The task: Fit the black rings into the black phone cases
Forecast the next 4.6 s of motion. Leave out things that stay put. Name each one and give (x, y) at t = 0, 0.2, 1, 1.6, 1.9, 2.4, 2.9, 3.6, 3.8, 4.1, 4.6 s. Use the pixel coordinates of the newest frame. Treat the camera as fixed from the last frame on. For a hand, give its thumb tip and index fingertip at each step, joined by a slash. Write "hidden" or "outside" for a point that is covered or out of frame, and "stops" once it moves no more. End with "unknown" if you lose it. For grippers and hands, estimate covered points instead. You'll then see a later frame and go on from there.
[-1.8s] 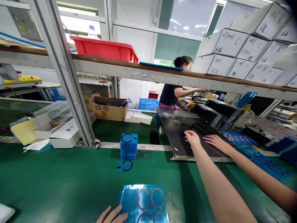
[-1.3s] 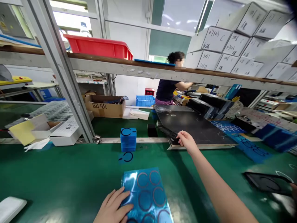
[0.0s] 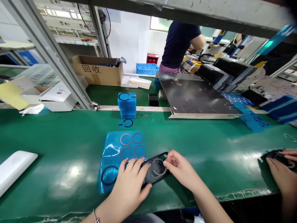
black phone case: (153, 170) (152, 169) (151, 170) (153, 169) (152, 169) (153, 169) (154, 168) (138, 159) (138, 158) (135, 154) (64, 150)
black open ring: (158, 168) (157, 169) (154, 169) (156, 169) (155, 169) (155, 169) (154, 167) (138, 159) (137, 158) (134, 155) (65, 150)
left hand: (151, 181)/(151, 165) (150, 183)/(150, 166) (144, 184)/(148, 164) (150, 186)/(150, 167) (149, 186)/(150, 167) (151, 188)/(152, 164) (147, 184)/(149, 158) (122, 169)/(117, 147) (123, 165)/(119, 144) (121, 161)/(118, 142) (60, 150)/(34, 142)
right hand: (163, 161)/(168, 163) (162, 161)/(167, 165) (160, 162)/(162, 167) (164, 171)/(159, 166) (162, 174)/(156, 170) (161, 180)/(153, 175) (178, 167)/(171, 162) (144, 162)/(154, 144) (144, 160)/(154, 145) (140, 157)/(150, 144) (171, 98)/(174, 93)

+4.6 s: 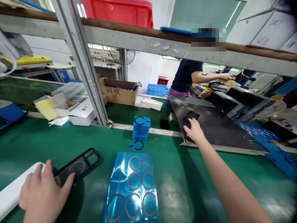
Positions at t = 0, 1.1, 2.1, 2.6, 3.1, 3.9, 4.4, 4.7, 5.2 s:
blue film sheet of black rings: (132, 186) (142, 202) (137, 190) (124, 195) (120, 191) stops
black phone case: (191, 118) (196, 205) (196, 205) (196, 205) (186, 204) (170, 210) stops
black open ring: hidden hidden outside (209, 191) (203, 209) (175, 210) stops
left hand: (74, 169)/(56, 157) (123, 186)/(129, 175) (129, 205)/(116, 176) (121, 184)/(119, 165) (172, 215)/(181, 184) outside/(165, 195) outside/(168, 204) outside/(168, 203) outside/(169, 200)

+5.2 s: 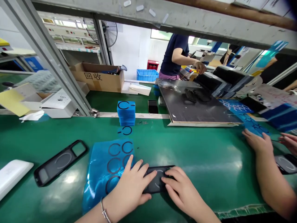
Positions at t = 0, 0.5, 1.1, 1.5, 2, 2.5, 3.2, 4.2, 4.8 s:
blue film sheet of black rings: (108, 173) (108, 173) (108, 173) (108, 173) (116, 170) (114, 173) (117, 170) (111, 162) (107, 161)
black phone case: (191, 96) (191, 96) (184, 99) (170, 125) (163, 184) stops
black open ring: hidden hidden hidden hidden hidden (122, 161) (127, 161) (141, 154) (130, 161)
small blue film scrap: hidden hidden hidden hidden hidden hidden hidden (140, 154) (130, 159)
left hand: (153, 199)/(157, 173) (141, 192)/(148, 165) (156, 200)/(159, 183) (147, 195)/(153, 184) (104, 167)/(94, 152) (109, 172)/(113, 164) (112, 171)/(116, 162) (96, 160)/(85, 148) (132, 166)/(133, 172)
right hand: (168, 185)/(160, 182) (177, 166)/(170, 162) (178, 104)/(181, 100) (180, 134)/(177, 135) (173, 188)/(168, 181) (120, 172)/(119, 165) (129, 170)/(122, 169) (147, 151)/(144, 156) (136, 167)/(133, 172)

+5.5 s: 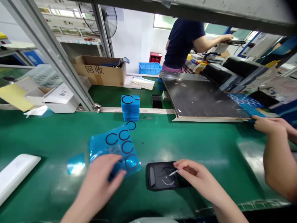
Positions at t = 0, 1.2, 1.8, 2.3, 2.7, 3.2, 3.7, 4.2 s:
black open ring: (173, 173) (182, 155) (174, 172) (169, 175) stops
left hand: (122, 171)/(121, 159) (160, 188)/(172, 162) (157, 191)/(164, 158) (156, 191)/(158, 167) (158, 192)/(163, 170) (159, 193)/(165, 170) (159, 191)/(165, 171) (160, 194)/(166, 179)
right hand: (177, 169)/(179, 173) (191, 158)/(194, 155) (180, 172)/(182, 169) (176, 172)/(181, 166) (176, 172)/(178, 172) (180, 179)/(175, 179) (173, 190)/(165, 184) (183, 183)/(174, 180)

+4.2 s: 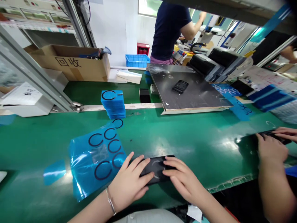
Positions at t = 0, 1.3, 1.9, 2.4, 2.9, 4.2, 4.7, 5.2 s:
blue film sheet of black rings: (97, 160) (97, 160) (98, 156) (107, 158) hidden (106, 177) (111, 168) (81, 168)
black phone case: (181, 87) (181, 87) (179, 86) (165, 114) (161, 171) (155, 173) stops
black open ring: (96, 139) (96, 139) (95, 139) (104, 138) hidden (109, 152) (123, 150) (162, 157)
left hand: (150, 189)/(155, 174) (150, 185)/(155, 177) (101, 161)/(97, 145) (91, 144)/(70, 132) unknown
right hand: (171, 176)/(162, 174) (169, 177)/(163, 177) (174, 93)/(177, 86) (176, 123)/(173, 123) (176, 180)/(171, 173) (90, 179)/(78, 173) (127, 156)/(120, 162) (170, 156)/(168, 152)

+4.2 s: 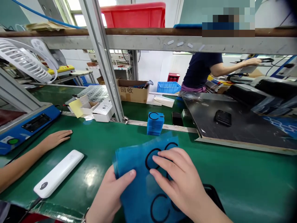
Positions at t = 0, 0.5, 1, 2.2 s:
blue film sheet of black rings: (148, 183) (150, 177) (124, 169) (124, 169)
black phone case: (204, 201) (204, 201) (204, 201) (192, 190)
black open ring: (154, 161) (170, 161) (201, 187) (189, 196)
left hand: (137, 169)/(136, 159) (140, 162)/(133, 154) (160, 188)/(162, 161) (179, 219)/(179, 194)
right hand: (155, 173)/(152, 165) (181, 165)/(176, 168) (213, 187)/(209, 183) (197, 191)/(205, 195)

